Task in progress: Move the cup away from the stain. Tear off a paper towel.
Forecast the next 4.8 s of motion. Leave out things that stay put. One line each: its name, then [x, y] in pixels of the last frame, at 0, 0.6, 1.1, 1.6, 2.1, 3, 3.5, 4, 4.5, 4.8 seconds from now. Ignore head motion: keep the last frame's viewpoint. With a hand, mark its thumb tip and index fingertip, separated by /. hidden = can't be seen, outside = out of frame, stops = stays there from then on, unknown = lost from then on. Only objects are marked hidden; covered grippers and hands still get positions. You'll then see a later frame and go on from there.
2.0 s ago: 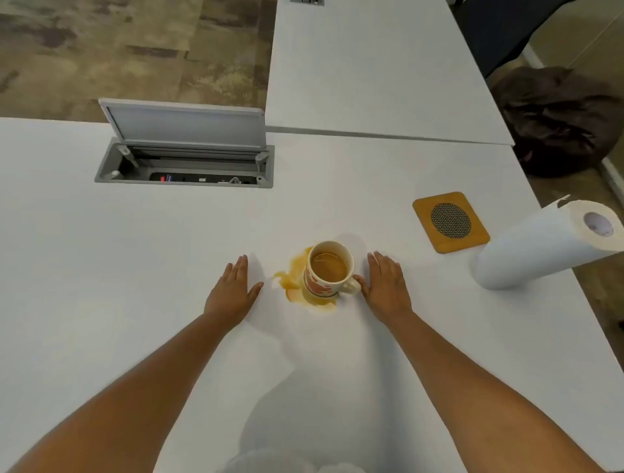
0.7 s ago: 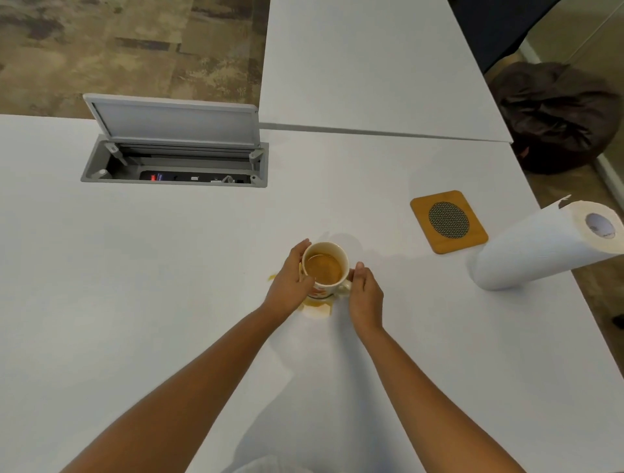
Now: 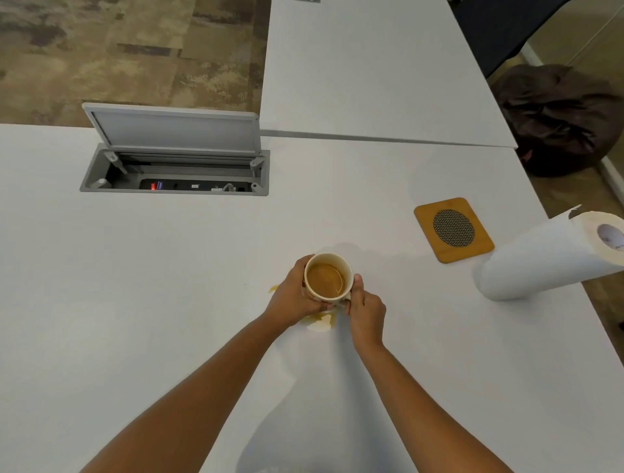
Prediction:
cream mug with pink pattern: [328, 279] [304, 265] [234, 268] [166, 273] [162, 276] [149, 280] stops
white paper towel roll: [552, 256] [552, 256] [552, 256] [552, 256] [552, 256] [552, 256] [552, 256] [552, 256] [552, 256] [605, 288]
left hand: [339, 306]/[322, 257] [317, 293]/[292, 247] [245, 299]/[212, 257] [172, 298]/[133, 266] [163, 298]/[123, 272] [180, 268]/[139, 227] [312, 272]/[283, 220] [424, 301]/[440, 249] [463, 301]/[480, 265] [462, 297]/[484, 271]
right hand: [358, 276]/[345, 306] [339, 256]/[324, 285] [260, 253]/[252, 289] [183, 260]/[182, 289] [175, 265]/[181, 285] [225, 254]/[236, 256] [329, 259]/[328, 249] [460, 254]/[453, 247] [586, 251]/outside [570, 267]/[616, 249]

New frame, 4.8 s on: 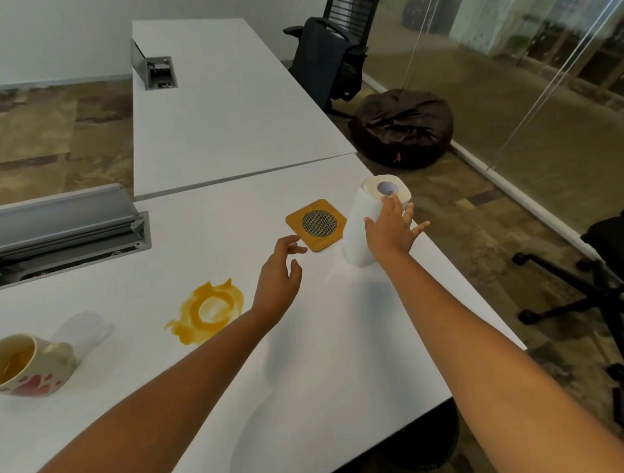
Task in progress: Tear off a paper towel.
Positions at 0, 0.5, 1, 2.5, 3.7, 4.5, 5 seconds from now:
white paper towel roll: [370, 219] [366, 224] [323, 249] [308, 264] [280, 258] stops
left hand: [292, 263]/[297, 238] [304, 256]/[311, 246] [317, 252]/[287, 209] [309, 224]/[310, 212] [275, 225]/[285, 214] [282, 227]/[287, 206] [295, 210]/[283, 206]
right hand: [367, 217]/[389, 195] [369, 209]/[381, 196] [331, 237]/[333, 224] [418, 244]/[404, 232] [459, 241]/[452, 243] [443, 239]/[429, 250] [432, 219]/[419, 246]

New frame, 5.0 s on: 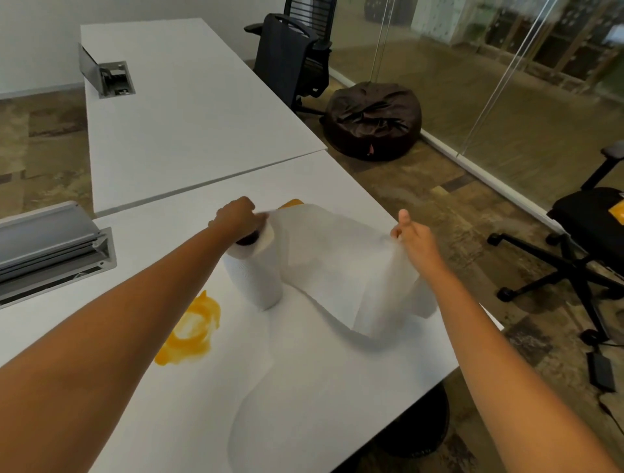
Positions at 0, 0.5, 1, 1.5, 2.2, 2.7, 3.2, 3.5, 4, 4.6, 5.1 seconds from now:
white paper towel roll: [256, 263] [264, 270] [262, 272] stops
white paper towel sheet: [351, 268] [347, 288] [345, 295] [345, 304] [338, 332] [345, 344] [352, 350] [349, 356] [342, 361] [330, 362] [324, 361]
left hand: [263, 213]/[251, 210] [279, 225]/[282, 227] [285, 220]/[284, 222] [295, 225]/[292, 225] [281, 221]/[276, 228] [278, 221]/[275, 229] stops
right hand: [401, 211]/[391, 239] [314, 236]/[323, 213] [299, 233]/[302, 239] [296, 234]/[299, 235] [296, 238]/[299, 239] [330, 253]/[333, 252] [350, 260]/[354, 259] [326, 273]/[324, 271] [294, 268]/[300, 266] [316, 275]/[320, 277] [359, 277]/[350, 272]

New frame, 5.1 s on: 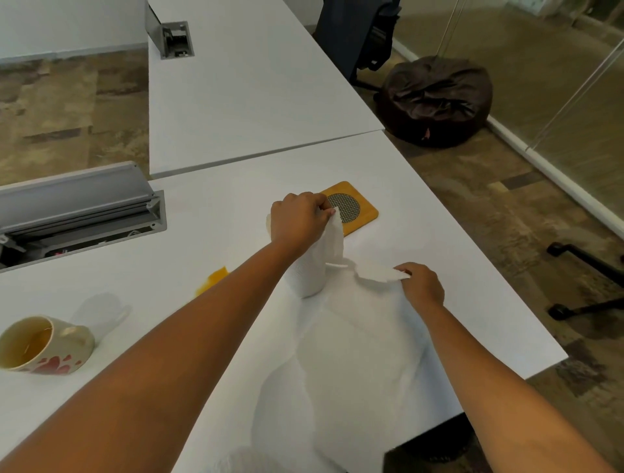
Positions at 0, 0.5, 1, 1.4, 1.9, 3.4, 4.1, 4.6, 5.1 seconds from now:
white paper towel roll: [309, 261] [310, 262] [311, 263] [313, 251] [307, 251] [368, 207] [415, 214] stops
white paper towel sheet: [359, 356] [384, 286] [346, 330] [308, 370] [310, 368] [326, 360] [329, 354] [327, 354] [342, 365]
left hand: [329, 204]/[327, 210] [328, 204]/[326, 210] [328, 203]/[326, 209] [326, 190]/[322, 189] [320, 227]/[293, 201] [310, 341]/[301, 293] [307, 335]/[294, 292] [302, 335]/[288, 297] [281, 312]/[286, 314]
right hand: [407, 275]/[397, 268] [448, 239]/[442, 233] [315, 361]/[320, 347] [295, 309]/[306, 301] [324, 215]/[336, 186] [394, 179]/[408, 180] [427, 181]/[452, 195] [419, 174]/[443, 146] [348, 289]/[363, 264]

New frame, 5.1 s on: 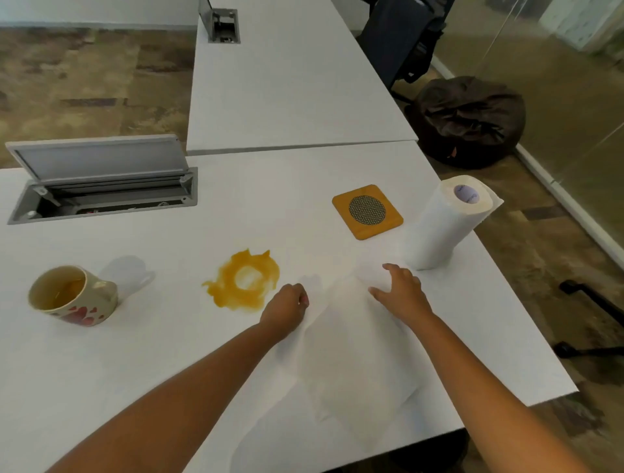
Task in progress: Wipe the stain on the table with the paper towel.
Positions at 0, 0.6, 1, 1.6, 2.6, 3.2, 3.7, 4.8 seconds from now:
white paper towel sheet: [357, 359] [349, 341] [290, 276] [294, 261] [313, 261] [221, 242] [209, 269] [217, 270]
left hand: [300, 300]/[304, 303] [316, 300]/[311, 278] [270, 253]/[280, 262] [339, 292]/[331, 273] [168, 307]/[166, 288] [163, 310]/[160, 288] stops
right hand: [368, 288]/[385, 267] [331, 270]/[333, 274] [294, 277]/[316, 226] [338, 236]/[310, 247] [305, 267]/[322, 244] [225, 263]/[220, 243] [236, 286]/[220, 278] [188, 291]/[172, 283]

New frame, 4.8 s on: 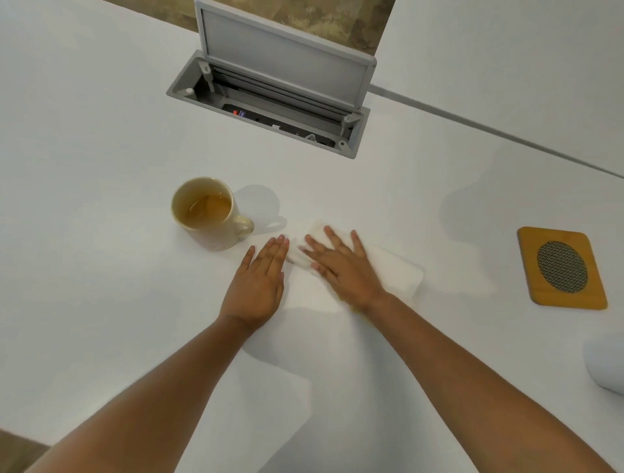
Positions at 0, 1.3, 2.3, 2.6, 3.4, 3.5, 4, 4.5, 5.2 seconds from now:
white paper towel sheet: [366, 265] [371, 305] [449, 282] [390, 291] [439, 315] [392, 326] [291, 326] [377, 248] [338, 283]
right hand: [313, 262]/[300, 243] [342, 325]/[322, 312] [444, 294]/[451, 285] [387, 305]/[391, 289] [436, 333]/[436, 324] [390, 346]/[392, 328] [289, 351]/[280, 316] [377, 250]/[376, 224] [283, 269]/[277, 237]

